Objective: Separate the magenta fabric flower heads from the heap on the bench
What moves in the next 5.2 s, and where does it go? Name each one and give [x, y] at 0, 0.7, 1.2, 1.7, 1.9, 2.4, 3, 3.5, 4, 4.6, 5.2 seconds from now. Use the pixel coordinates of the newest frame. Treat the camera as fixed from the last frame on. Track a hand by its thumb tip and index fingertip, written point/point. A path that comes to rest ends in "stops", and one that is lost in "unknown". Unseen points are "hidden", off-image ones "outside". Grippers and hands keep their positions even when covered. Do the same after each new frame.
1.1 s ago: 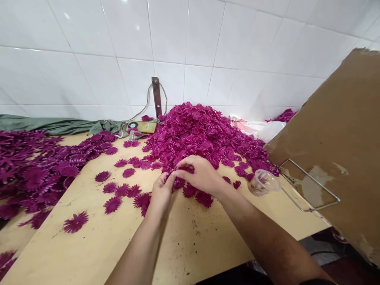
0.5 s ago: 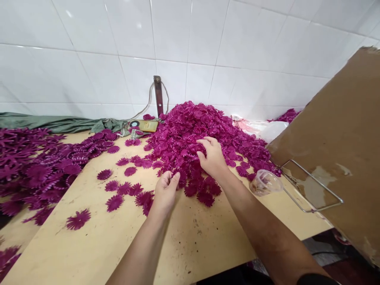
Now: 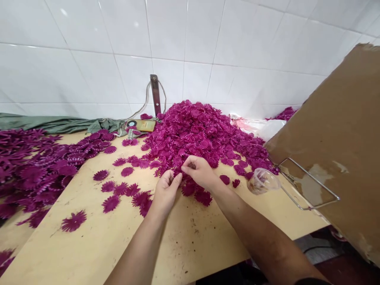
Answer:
left hand: [185, 173]/[178, 183] [181, 172]/[175, 182] [181, 172]/[172, 183] [174, 167]/[170, 180] [178, 169]/[174, 179] [177, 170]/[171, 178] [172, 171]/[173, 166] [177, 171]/[173, 173] [176, 168]/[175, 169] [178, 170]/[173, 174] [178, 167]/[172, 179]
right hand: [184, 165]/[185, 166] [176, 178]/[174, 168] [189, 157]/[185, 157] [172, 175]/[171, 174] [176, 169]/[177, 169] [174, 170]/[176, 175] [186, 157]/[193, 168] [174, 165]/[184, 173] [186, 164]/[189, 169] [178, 167]/[193, 175] [175, 169]/[178, 170]

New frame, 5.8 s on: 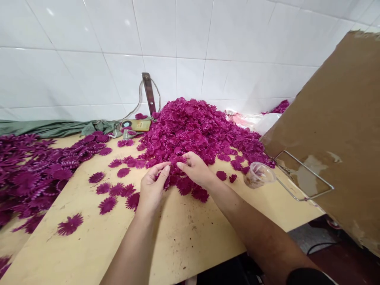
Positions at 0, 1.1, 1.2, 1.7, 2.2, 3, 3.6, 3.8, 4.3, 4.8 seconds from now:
stack of magenta fabric flower heads: [169, 168] [149, 177] [159, 175] [161, 177] [165, 174] [169, 174] [168, 174] [172, 172] [168, 171] [168, 170]
left hand: [173, 167]/[171, 165] [155, 165]/[150, 168] [162, 165]/[157, 167] [156, 167]/[152, 170] [170, 168]/[166, 170] [179, 174]/[176, 169] [171, 166]/[167, 181] [177, 171]/[174, 171] [175, 171]/[169, 166] [170, 167]/[169, 166]
right hand: [175, 164]/[179, 161] [180, 163]/[181, 160] [176, 165]/[178, 166] [176, 170]/[181, 173] [185, 164]/[183, 163] [190, 148]/[189, 144] [166, 180]/[166, 174] [173, 170]/[170, 170] [178, 165]/[178, 159] [170, 174]/[174, 174]

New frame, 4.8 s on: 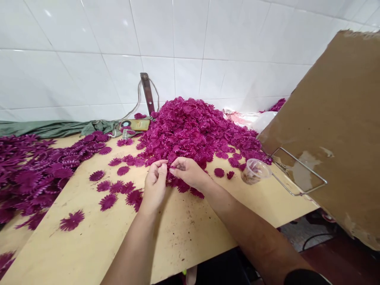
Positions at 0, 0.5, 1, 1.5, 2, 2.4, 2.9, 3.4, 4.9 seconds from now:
stack of magenta fabric flower heads: [167, 167] [174, 170] [174, 168] [172, 166] [151, 168] [175, 168] [153, 168] [176, 171] [164, 169]
magenta fabric flower head: hidden hidden hidden [179, 171] [176, 222] stops
left hand: [168, 164]/[168, 163] [172, 168]/[169, 163] [177, 169]/[174, 164] [176, 168]/[172, 163] [154, 169]/[148, 159] [180, 170]/[176, 166] [159, 168]/[156, 158] [175, 169]/[173, 169] [169, 173]/[169, 164]
right hand: [169, 171]/[172, 170] [166, 176]/[171, 172] [172, 164]/[176, 170] [167, 167]/[173, 171] [174, 171]/[175, 170] [174, 162]/[181, 174] [174, 171]/[179, 178] [172, 175]/[169, 176] [186, 170]/[188, 176]

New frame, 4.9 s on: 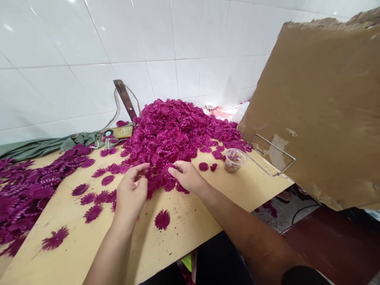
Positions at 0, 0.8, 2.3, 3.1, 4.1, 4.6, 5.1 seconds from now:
stack of magenta fabric flower heads: [144, 172] [136, 167] [172, 174] [112, 167] [164, 165] [153, 164] [156, 180]
left hand: [150, 174]/[150, 166] [145, 169]/[140, 161] [175, 177]/[173, 169] [125, 166]/[119, 165] [171, 166]/[168, 157] [161, 161]/[157, 163] [166, 179]/[159, 185]
right hand: [168, 169]/[170, 174] [169, 172]/[170, 173] [169, 176]/[173, 173] [165, 197]/[159, 190] [131, 250]/[130, 236] [110, 269]/[120, 245] [159, 183]/[163, 179]

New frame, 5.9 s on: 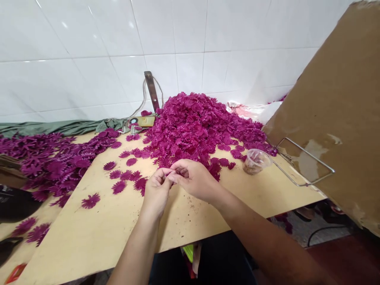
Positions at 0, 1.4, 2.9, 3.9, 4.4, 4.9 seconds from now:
stack of magenta fabric flower heads: [170, 173] [164, 173] [167, 177] [160, 174] hidden hidden
left hand: [180, 173]/[175, 174] [170, 173]/[165, 163] [169, 169]/[170, 170] [166, 174]/[162, 171] [158, 169]/[153, 160] unknown
right hand: [170, 177]/[169, 172] [195, 150]/[197, 143] [168, 182]/[174, 178] [186, 160]/[184, 160] [202, 153]/[208, 156] [211, 149]/[211, 148]

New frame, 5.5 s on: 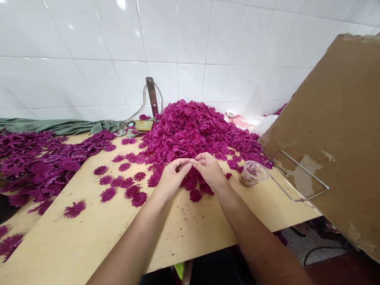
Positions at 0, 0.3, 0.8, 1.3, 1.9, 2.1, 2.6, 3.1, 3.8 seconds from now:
clump of magenta fabric flower heads: hidden hidden hidden [62, 150] [61, 151] [61, 155] [72, 156] [183, 184] [187, 174]
left hand: [193, 166]/[192, 162] [193, 164]/[191, 167] [112, 149]/[116, 144] [81, 159]/[75, 153] [58, 145]/[63, 147] [69, 149]/[65, 150] [70, 161]/[75, 152] [176, 191]/[176, 174] [191, 179]/[189, 167]
right hand: [189, 160]/[196, 160] [185, 158]/[192, 161] [215, 161]/[215, 160] [215, 163]/[215, 166] [212, 165]/[212, 168] [212, 165]/[213, 169] [186, 167]/[186, 175] [178, 182]/[181, 186] [188, 168]/[187, 181]

